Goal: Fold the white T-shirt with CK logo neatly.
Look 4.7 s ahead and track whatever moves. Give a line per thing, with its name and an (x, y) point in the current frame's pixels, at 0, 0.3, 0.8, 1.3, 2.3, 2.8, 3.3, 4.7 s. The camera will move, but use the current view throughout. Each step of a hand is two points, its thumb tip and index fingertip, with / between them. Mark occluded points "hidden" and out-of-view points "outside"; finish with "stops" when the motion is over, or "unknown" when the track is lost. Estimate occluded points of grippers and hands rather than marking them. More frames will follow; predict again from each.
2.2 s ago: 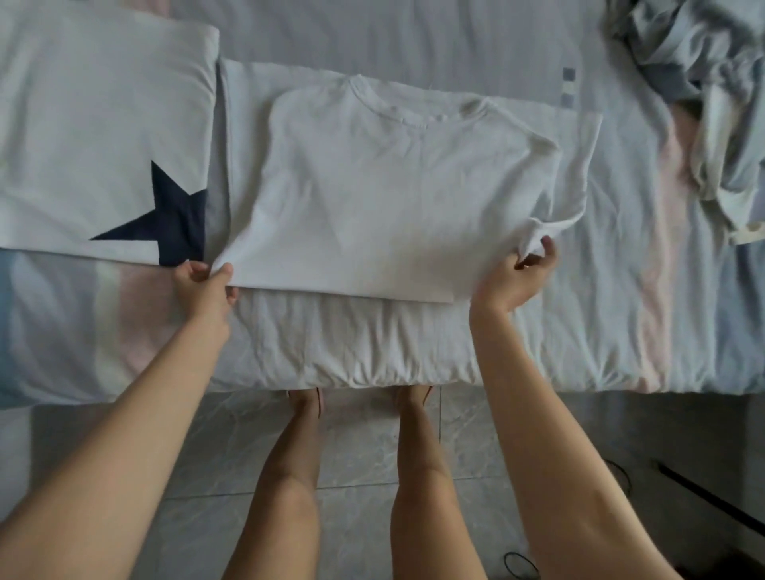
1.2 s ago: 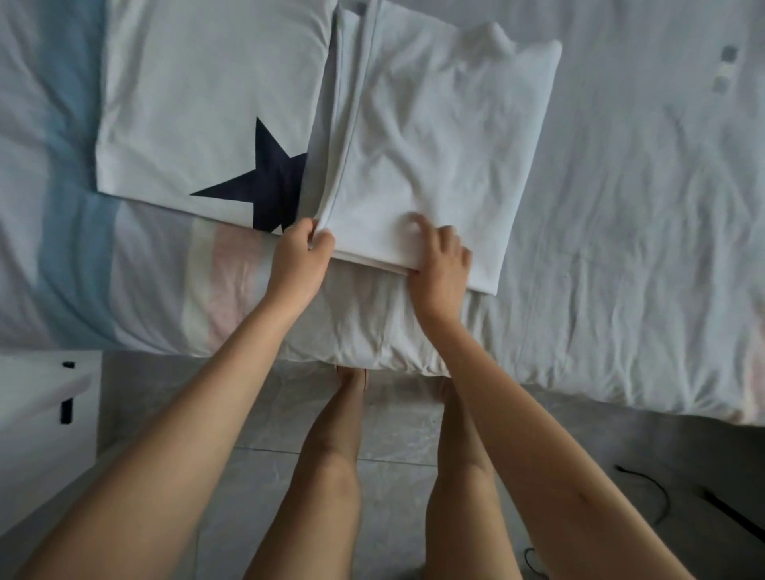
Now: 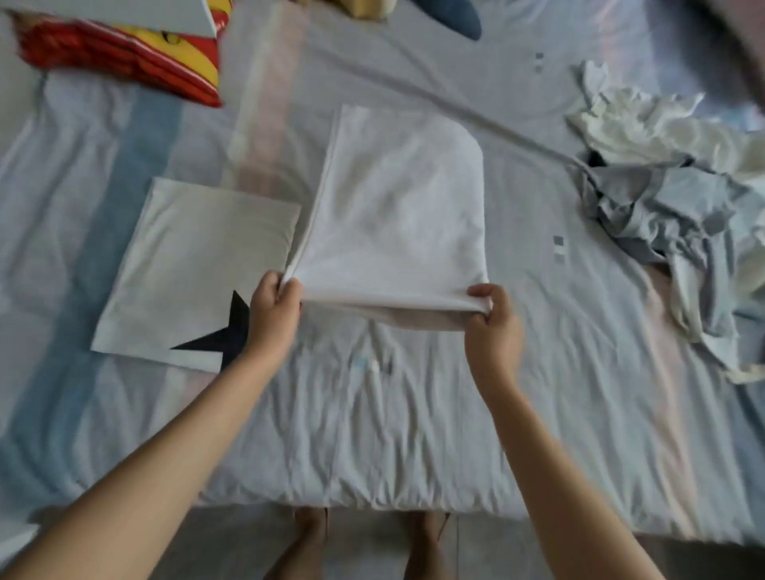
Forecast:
white T-shirt: (394, 215) (354, 377) (338, 386) (336, 391) (340, 383) (338, 376) (349, 375) (347, 381)
left hand: (292, 277)/(293, 291) (255, 450)/(252, 466) (263, 449)/(256, 476) (255, 456)/(261, 468) (325, 402)/(293, 374) (417, 475)/(392, 425) (322, 452)/(301, 417) (260, 452)/(252, 434)
right hand: (481, 318)/(474, 288) (414, 501)/(410, 470) (321, 307)/(332, 283) (303, 284)/(311, 281) (314, 348)/(290, 326) (402, 378)/(379, 357) (418, 396)/(408, 365) (403, 440)/(401, 439)

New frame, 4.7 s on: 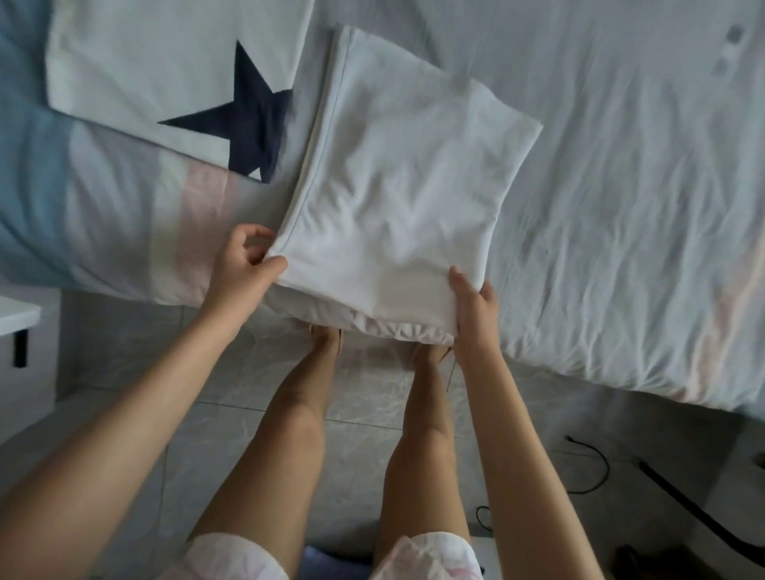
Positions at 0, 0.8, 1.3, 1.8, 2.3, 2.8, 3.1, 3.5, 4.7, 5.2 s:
white T-shirt: (394, 191) outside outside outside outside outside (180, 10) (166, 2) outside outside
left hand: (284, 259)/(274, 237) outside (43, 36)/(46, 31) (45, 56)/(53, 89) (54, 21)/outside (192, 75)/(134, 15) (179, 71)/(132, 20) (177, 84)/(129, 19) (172, 90)/(131, 24) (174, 91)/(132, 24)
right hand: (450, 272)/(447, 270) outside (256, 97)/(252, 99) outside outside outside outside outside outside outside

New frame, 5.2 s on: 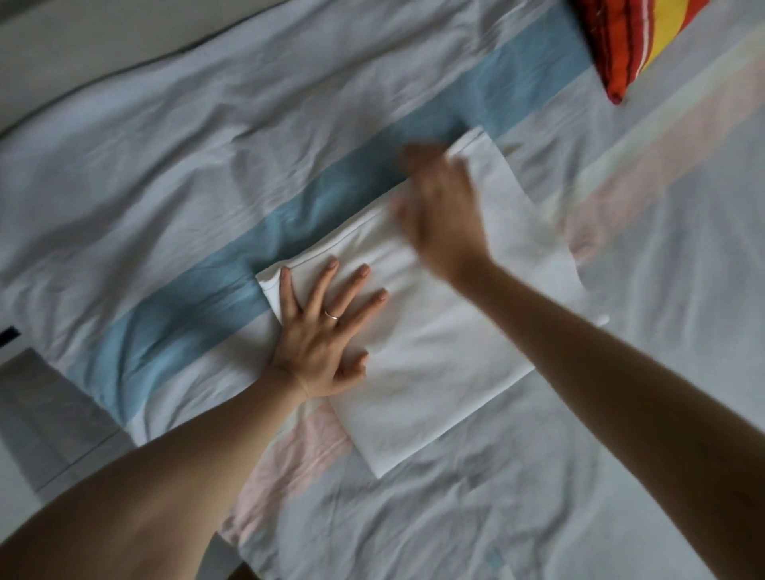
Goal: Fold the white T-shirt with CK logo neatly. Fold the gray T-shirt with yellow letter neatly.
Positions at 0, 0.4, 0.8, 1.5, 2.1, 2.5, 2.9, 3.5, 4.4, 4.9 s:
left hand: (367, 347)/(380, 286) (366, 344)/(381, 284) (379, 344)/(380, 289) (409, 549)/(388, 473) outside outside outside unknown
right hand: (398, 198)/(403, 155) (535, 261)/(576, 223) (541, 327)/(597, 304) outside/(538, 528) outside outside outside unknown

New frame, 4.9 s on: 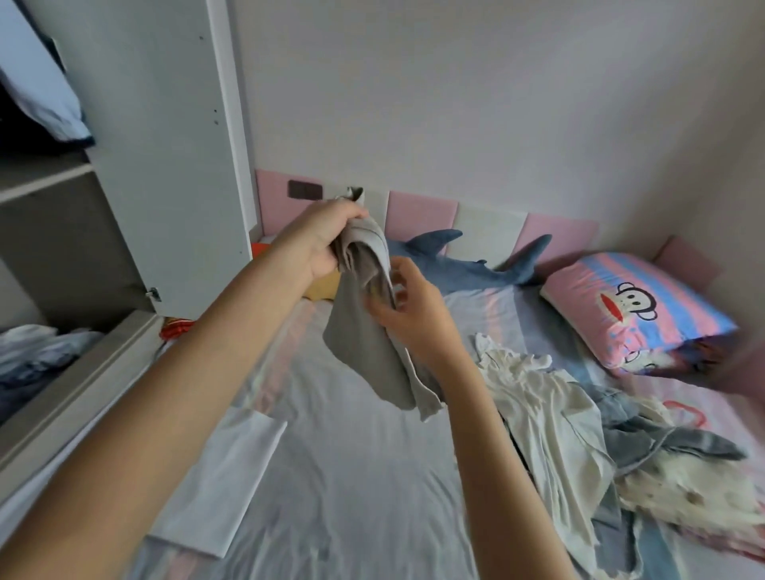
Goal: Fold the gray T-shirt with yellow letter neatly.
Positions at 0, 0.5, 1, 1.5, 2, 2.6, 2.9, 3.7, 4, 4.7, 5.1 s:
gray T-shirt with yellow letters: (371, 329) (377, 399) (347, 307) (358, 373) (372, 356) (353, 426) (352, 412) (376, 530) (389, 439) (386, 439) (369, 535)
left hand: (366, 215)/(365, 213) (432, 305)/(423, 249) (319, 271)/(342, 259) (302, 308)/(318, 305) (259, 318)/(268, 313) (240, 299)/(223, 333) (230, 294)/(215, 340) (316, 469)/(345, 428) (289, 341)/(304, 343) (288, 464)/(307, 467) outside
right hand: (361, 292)/(377, 279) (416, 265)/(404, 245) (394, 288)/(399, 273) (454, 292)/(455, 290) (480, 296)/(502, 302) (486, 342)/(487, 326) (534, 338)/(517, 333) (484, 476)/(483, 463) (531, 389)/(520, 375) (483, 489)/(479, 491) outside

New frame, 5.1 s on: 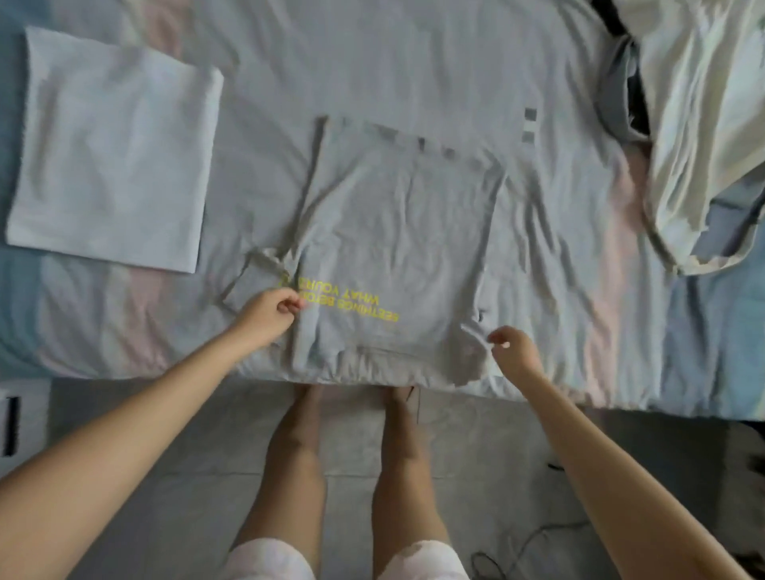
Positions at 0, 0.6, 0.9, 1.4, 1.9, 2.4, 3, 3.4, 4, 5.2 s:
gray T-shirt with yellow letters: (394, 251) (398, 237) (398, 213) (400, 215) (399, 212) (403, 212) (404, 204) (399, 197) (392, 205) (398, 211)
left hand: (277, 316)/(301, 310) (325, 122)/(319, 100) (324, 98)/(321, 65) (362, 98)/(350, 61) (336, 66)/(347, 54) (346, 81)/(340, 60) (359, 147)/(361, 114) (371, 277)/(381, 244) (464, 345)/(469, 285) (424, 274)/(420, 232)
right hand: (498, 352)/(486, 347) (517, 157)/(509, 164) (507, 138)/(521, 121) (479, 111)/(498, 87) (441, 112)/(451, 85) (495, 138)/(516, 102) (474, 177)/(487, 149) (425, 283)/(427, 256) (492, 292)/(497, 295) (471, 250)/(467, 235)

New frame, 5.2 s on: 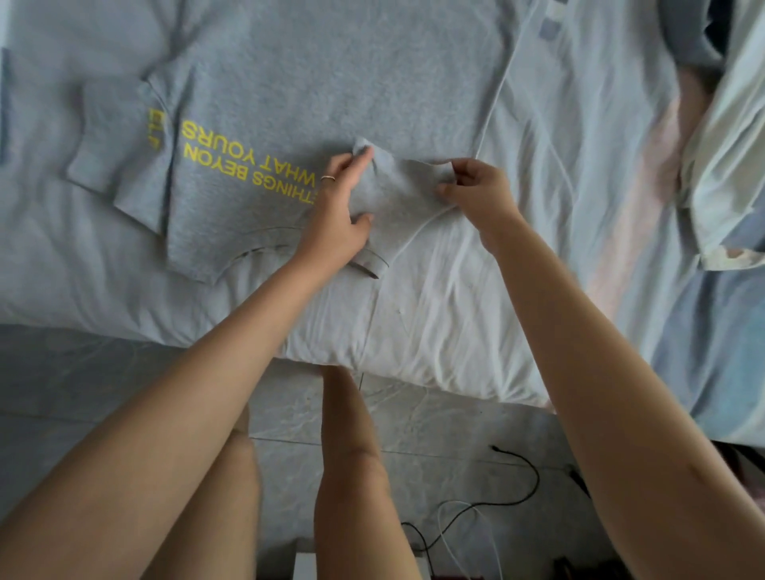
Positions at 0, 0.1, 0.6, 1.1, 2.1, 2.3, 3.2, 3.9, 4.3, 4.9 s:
gray T-shirt with yellow letters: (335, 114) (330, 110) (333, 115) (332, 112) (336, 90) (334, 83) (327, 72) (332, 82) (341, 90) (341, 93)
left hand: (365, 220)/(366, 154) (356, 223)/(358, 146) (357, 212)/(363, 175) (363, 225)/(370, 162) (175, 139)/(143, 80) (126, 119)/(119, 78) (54, 108)/(65, 95) (164, 131)/(201, 119) (218, 98)/(230, 81) (238, 105)/(239, 92)
right hand: (438, 193)/(436, 171) (442, 190)/(442, 167) (444, 169)/(450, 149) (389, 213)/(388, 172) (294, 267)/(308, 213) (201, 249)/(208, 202) (150, 242)/(163, 191) (310, 214)/(318, 210) (262, 175)/(280, 169) (264, 182)/(281, 180)

